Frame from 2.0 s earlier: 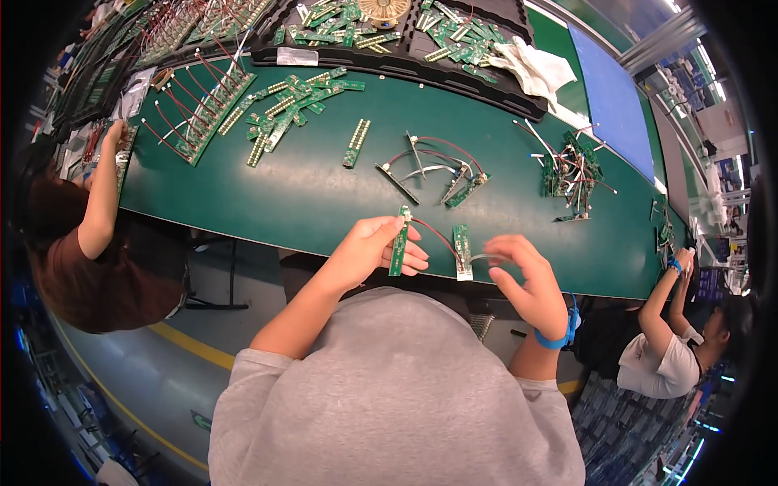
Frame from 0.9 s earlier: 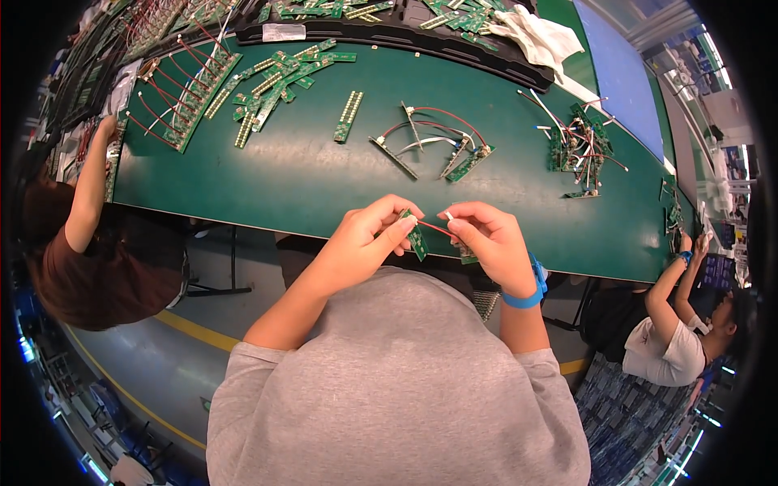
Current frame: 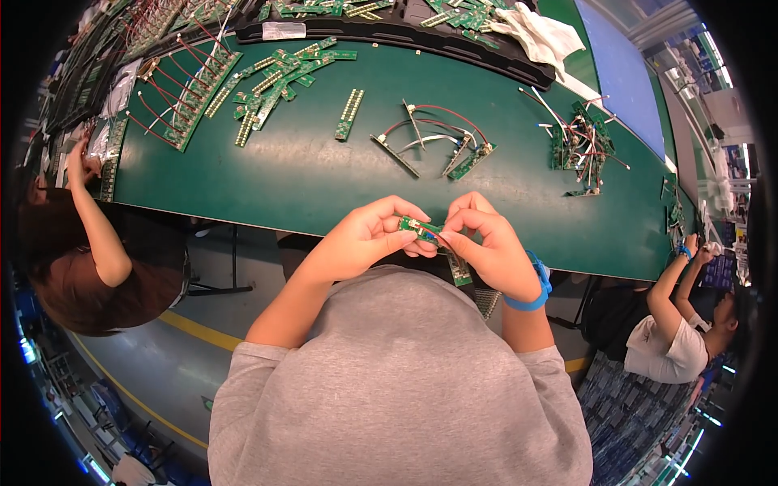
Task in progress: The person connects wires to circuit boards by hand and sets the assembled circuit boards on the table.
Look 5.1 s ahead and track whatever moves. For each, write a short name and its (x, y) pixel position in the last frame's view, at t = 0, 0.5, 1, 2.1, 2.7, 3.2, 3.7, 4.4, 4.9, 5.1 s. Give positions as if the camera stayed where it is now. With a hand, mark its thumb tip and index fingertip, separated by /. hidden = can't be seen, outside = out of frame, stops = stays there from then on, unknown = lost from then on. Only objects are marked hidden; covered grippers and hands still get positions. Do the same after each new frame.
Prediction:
pair of green circuit boards joined by wires: (434, 239) (434, 238) (434, 238) (420, 238) (437, 159) stops
narrow green circuit board: (349, 114) (349, 114) (349, 114) (349, 114) (348, 112) (348, 111) (315, 139) (401, 215) (430, 218) (427, 217)
green circuit board with red wire and ribbon cable: (583, 193) (583, 193) (583, 193) (583, 193) (575, 202) (571, 206) (562, 208) (526, 177) (462, 267) (461, 263)
left hand: (412, 231)/(424, 219) (416, 231)/(427, 219) (417, 231)/(426, 220) (418, 239)/(416, 232) (380, 134)/(375, 92) (334, 136)/(326, 127) (300, 128)/(300, 121) (406, 210)/(419, 195) (428, 227)/(437, 218) (426, 224)/(433, 213)

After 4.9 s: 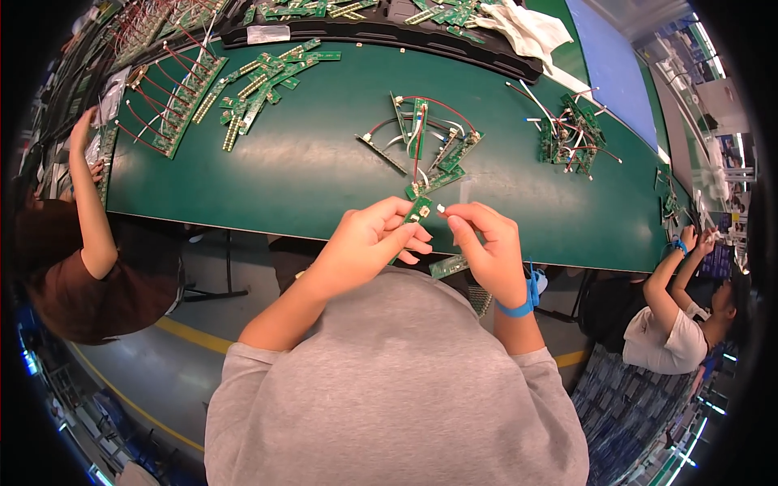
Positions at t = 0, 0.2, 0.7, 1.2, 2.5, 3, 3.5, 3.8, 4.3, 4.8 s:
narrow green circuit board: (416, 216) (413, 215) (419, 215) (416, 224) (400, 220) (392, 244) (406, 221) (407, 217) (415, 216) (414, 216)
green circuit board with red wire and ribbon cable: (450, 265) (448, 261) hidden hidden (435, 264) (431, 261) (451, 257) (448, 264) stops
left hand: (415, 225)/(423, 217) (412, 223)/(420, 211) (409, 231)/(414, 211) (416, 235)/(412, 238) (396, 214)/(394, 213) (394, 222)/(392, 223) (374, 198)/(383, 204) (373, 192)/(384, 205) (375, 193)/(394, 208) (373, 194)/(394, 208)
right hand: (453, 219)/(449, 211) (441, 221)/(440, 213) (431, 225)/(440, 225) (428, 235)/(434, 235) (422, 241)/(409, 239) (433, 228)/(425, 238) (441, 216)/(436, 209) (433, 219)/(437, 220) (440, 229)/(447, 229) (440, 230)/(446, 229)

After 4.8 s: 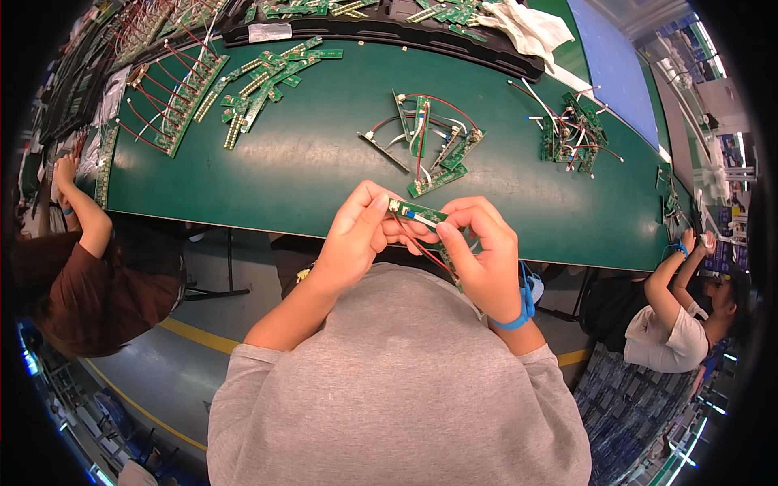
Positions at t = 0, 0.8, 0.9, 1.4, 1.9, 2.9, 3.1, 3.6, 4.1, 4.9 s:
narrow green circuit board: (417, 214) (415, 214) (415, 214) (406, 215) (413, 138) (427, 136) stops
green circuit board with red wire and ribbon cable: (451, 265) (448, 265) (448, 265) (442, 264) (469, 219) (474, 181) stops
narrow green circuit board: hidden hidden hidden hidden hidden (277, 124) (270, 134) (286, 146) (353, 193) (422, 220)
green circuit board with red wire and ribbon cable: hidden hidden hidden hidden hidden (519, 142) (557, 144) (542, 192) (528, 184) (458, 267)
right hand: (443, 228)/(449, 227) (442, 226)/(448, 225) (442, 226)/(448, 225) (435, 226)/(440, 223) (480, 175)/(491, 160) (522, 157)/(530, 138) (564, 164)/(570, 147) (529, 193)/(540, 163) (523, 161)/(520, 157) (449, 226)/(441, 223)

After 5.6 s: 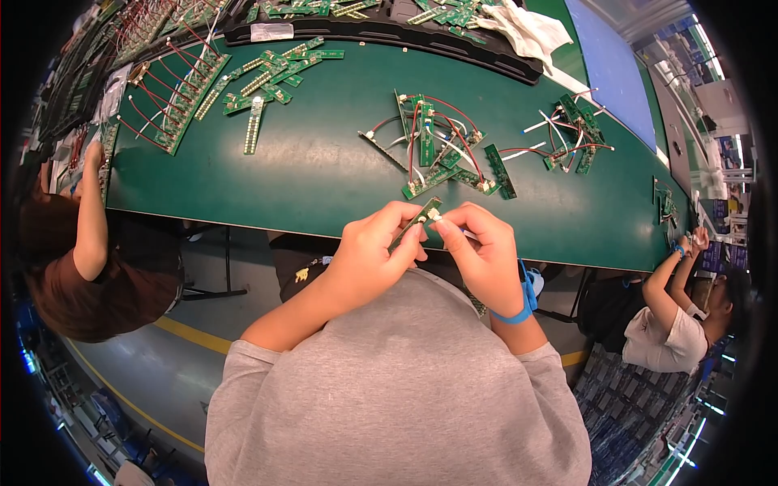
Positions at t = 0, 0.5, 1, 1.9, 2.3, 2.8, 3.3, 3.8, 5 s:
narrow green circuit board: (417, 220) (387, 194) (405, 221) (415, 215) (412, 220) (388, 241) (400, 247) (414, 229) (418, 236)
green circuit board with red wire and ribbon cable: (474, 298) (466, 279) (473, 254) (483, 210) (468, 211) (450, 212) (455, 212) (466, 187) (455, 176)
left hand: (417, 229)/(423, 216) (385, 203)/(390, 190) (409, 232)/(412, 214) (400, 232)/(405, 219) (409, 227)/(405, 234) (391, 198)/(397, 215) (400, 214)/(396, 231) (401, 221)/(401, 219) (415, 232)/(408, 229)
right hand: (440, 226)/(438, 225) (434, 228)/(430, 230) (428, 227)/(432, 225) (425, 229)/(437, 231) (424, 234)/(433, 231) (454, 224)/(450, 208) (467, 208)/(467, 193) (440, 234)/(444, 236) (431, 238)/(441, 240)

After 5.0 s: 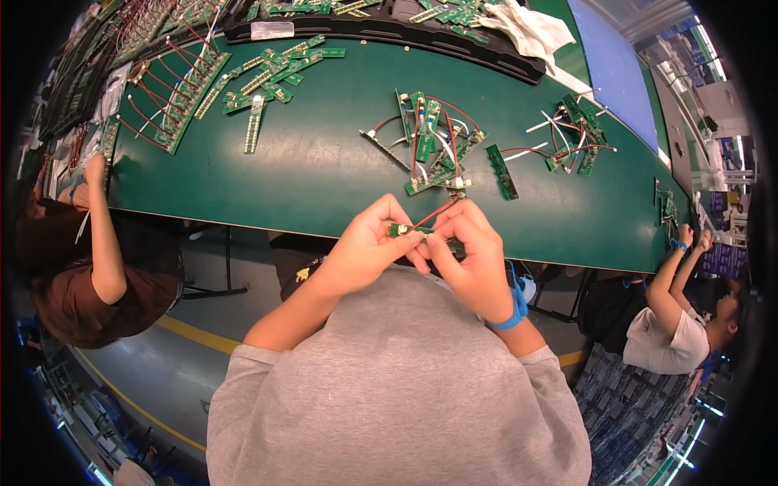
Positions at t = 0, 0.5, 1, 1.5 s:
pair of green circuit boards joined by wires: (421, 158) (421, 158) (439, 166) (565, 217)
narrow green circuit board: (419, 236) (436, 169) hidden hidden
green circuit board with red wire and ribbon cable: (457, 176) (455, 114) hidden hidden
bunch of wired circuit board assemblies: (422, 137) (422, 137) (433, 171) (564, 222)
left hand: (417, 232)/(409, 229) (361, 172)/(343, 140) (341, 179)/(329, 152) (344, 184)/(335, 159)
right hand: (433, 238)/(443, 241) (440, 168)/(464, 144) (450, 206)/(440, 157) (550, 248)/(569, 203)

